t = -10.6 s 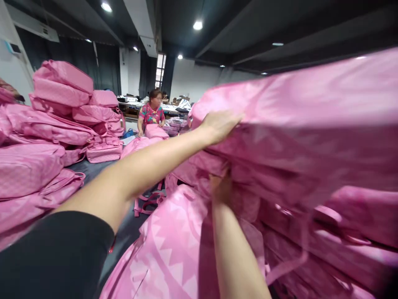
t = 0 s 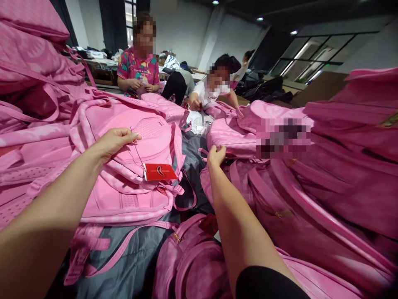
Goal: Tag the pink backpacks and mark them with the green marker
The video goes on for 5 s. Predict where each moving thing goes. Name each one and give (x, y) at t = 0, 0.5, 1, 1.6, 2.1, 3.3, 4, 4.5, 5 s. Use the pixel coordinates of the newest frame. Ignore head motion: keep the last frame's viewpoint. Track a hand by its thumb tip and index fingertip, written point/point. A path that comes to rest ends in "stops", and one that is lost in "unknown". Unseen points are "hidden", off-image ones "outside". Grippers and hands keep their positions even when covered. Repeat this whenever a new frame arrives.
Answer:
red and black hang tag on string: (160, 172) (160, 177) (152, 178) hidden hidden hidden hidden hidden hidden
left hand: (143, 137)/(134, 141) (143, 146)/(134, 151) (136, 135)/(127, 143) unknown
right hand: (213, 145)/(218, 144) (195, 143)/(203, 131) (202, 124)/(203, 119) unknown

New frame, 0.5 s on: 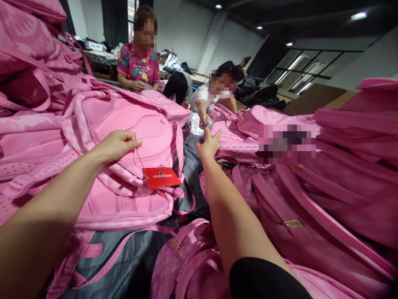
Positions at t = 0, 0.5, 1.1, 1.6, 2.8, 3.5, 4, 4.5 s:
red and black hang tag on string: (162, 178) (153, 179) hidden hidden hidden hidden hidden hidden
left hand: (144, 142)/(133, 147) (138, 129)/(127, 139) unknown
right hand: (197, 143)/(206, 130) (208, 122)/(209, 117) unknown

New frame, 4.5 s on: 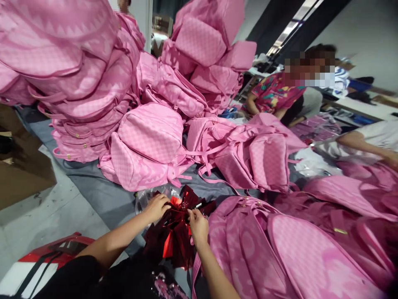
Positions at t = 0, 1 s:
bunch of red and black hang tags: (175, 228) (166, 207)
left hand: (169, 205)/(171, 204) (105, 155)/(104, 152)
right hand: (189, 207)/(189, 215) (177, 181)/(187, 171)

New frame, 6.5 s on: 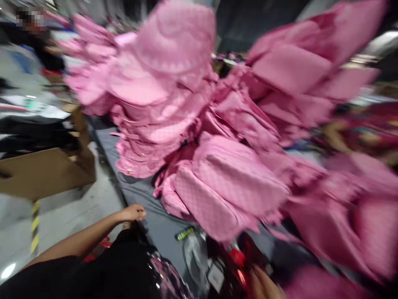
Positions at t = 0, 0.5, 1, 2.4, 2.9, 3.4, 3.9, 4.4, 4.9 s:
bunch of red and black hang tags: hidden (226, 263) (231, 268) outside (210, 283) (179, 257) (146, 176) (139, 183) (127, 165)
pair of stacked pink checkered backpacks: (227, 184) (227, 184) (227, 184) (227, 184) (216, 182) (212, 179) stops
left hand: (147, 215)/(142, 218) (133, 192)/(133, 192) (139, 223)/(135, 220) (175, 227)/(177, 227) (175, 199)/(173, 195) (155, 191)/(156, 189) (109, 161)/(114, 163) (94, 155)/(98, 157) (101, 153)/(102, 154)

